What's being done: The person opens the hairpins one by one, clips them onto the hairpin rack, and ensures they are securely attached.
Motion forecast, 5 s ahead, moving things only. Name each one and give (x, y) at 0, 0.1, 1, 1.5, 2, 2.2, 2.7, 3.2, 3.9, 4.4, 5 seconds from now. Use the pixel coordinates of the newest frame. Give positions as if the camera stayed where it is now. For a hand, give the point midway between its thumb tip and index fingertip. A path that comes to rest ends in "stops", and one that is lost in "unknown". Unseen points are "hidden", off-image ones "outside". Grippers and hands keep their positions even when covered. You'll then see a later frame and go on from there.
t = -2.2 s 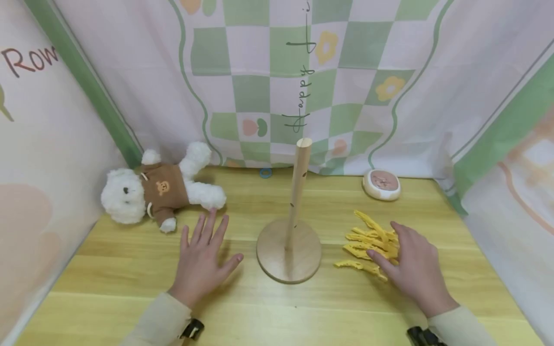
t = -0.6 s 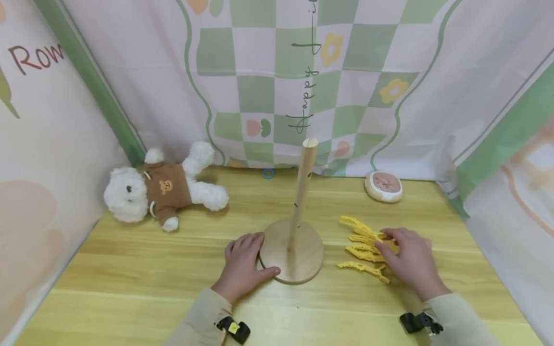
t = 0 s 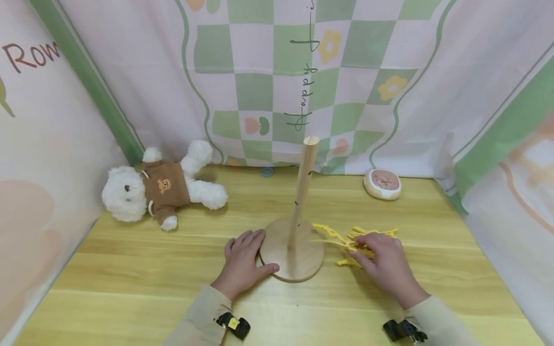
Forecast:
yellow hairpin: (336, 239) (331, 240) (310, 246) (304, 246) (301, 246) (298, 246) stops
right hand: (363, 248) (358, 250) (335, 252) (331, 251) (326, 250) (323, 250) (321, 249) (341, 237) (385, 229) (402, 242) (396, 246)

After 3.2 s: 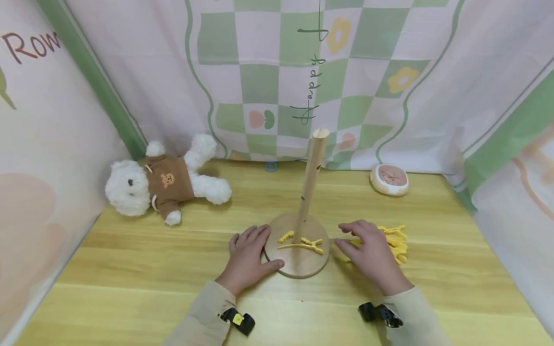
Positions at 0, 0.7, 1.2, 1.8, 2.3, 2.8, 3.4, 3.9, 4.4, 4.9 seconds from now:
yellow hairpin: hidden (376, 236) (376, 236) (376, 237) (368, 227) (349, 228) (328, 236) (313, 240) (307, 239) (304, 239)
right hand: (348, 234) (393, 226) (410, 240) (403, 244) (393, 231) (372, 237) (353, 245) (340, 249) (335, 248) (331, 246)

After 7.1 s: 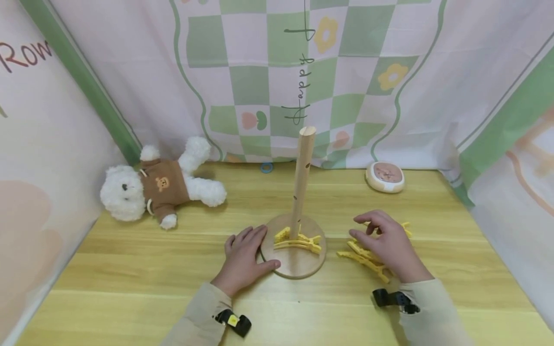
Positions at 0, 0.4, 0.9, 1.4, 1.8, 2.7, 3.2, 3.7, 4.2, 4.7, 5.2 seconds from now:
yellow hairpin: (379, 245) (379, 245) (379, 245) (377, 244) (377, 239) (337, 237) (320, 236) (314, 237) (304, 235) (299, 234) (298, 235)
right hand: (364, 227) (382, 232) (402, 245) (405, 246) (405, 244) (364, 248) (348, 248) (342, 247) (333, 244) (326, 242) (324, 238)

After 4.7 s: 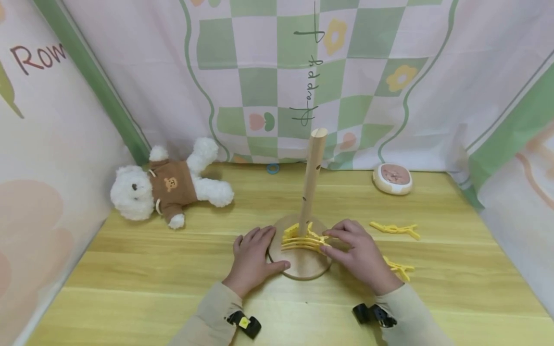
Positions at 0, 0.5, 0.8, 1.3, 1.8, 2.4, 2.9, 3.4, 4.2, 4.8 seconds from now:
yellow hairpin: (370, 264) (370, 264) (370, 264) (370, 264) (370, 264) (370, 264) (377, 266) (377, 261) (352, 245) (334, 237)
right hand: (333, 243) (331, 239) (337, 241) (354, 250) (372, 262) (392, 273) (401, 282) (406, 277) (387, 264) (365, 253)

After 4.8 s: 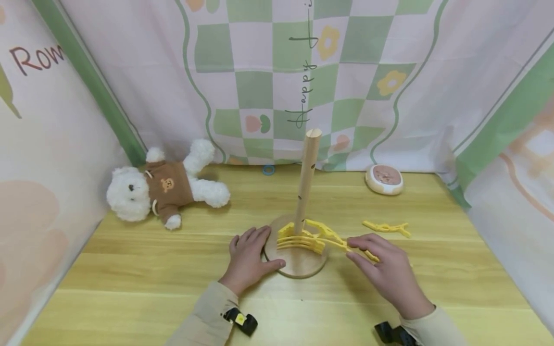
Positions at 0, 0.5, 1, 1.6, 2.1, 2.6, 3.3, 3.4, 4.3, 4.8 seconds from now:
yellow hairpin: (328, 235) (319, 233) (311, 232) (304, 230) stops
yellow hairpin: (380, 257) (380, 257) (380, 257) (380, 257) (380, 257) (380, 257) (380, 257) (380, 257) (380, 257) (395, 272)
right hand: (359, 250) (349, 244) (341, 241) (332, 236) (331, 232) (357, 232) (381, 249) (384, 251) (412, 268) (422, 259)

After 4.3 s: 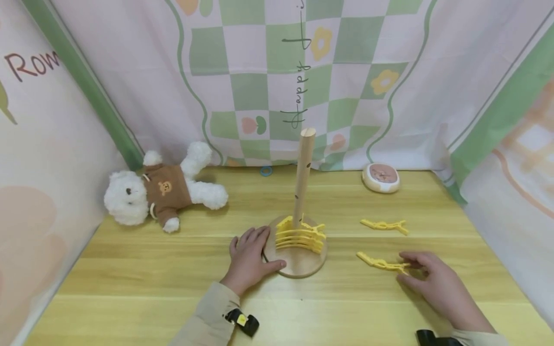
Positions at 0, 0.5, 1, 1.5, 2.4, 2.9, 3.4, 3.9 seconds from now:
yellow hairpin: (383, 264) (385, 263) (383, 262) (372, 250) (341, 233) (326, 228) (312, 225) (303, 223)
right hand: (410, 264) (420, 256) (410, 268) (403, 258) (373, 246) (355, 239) (344, 235) (335, 232)

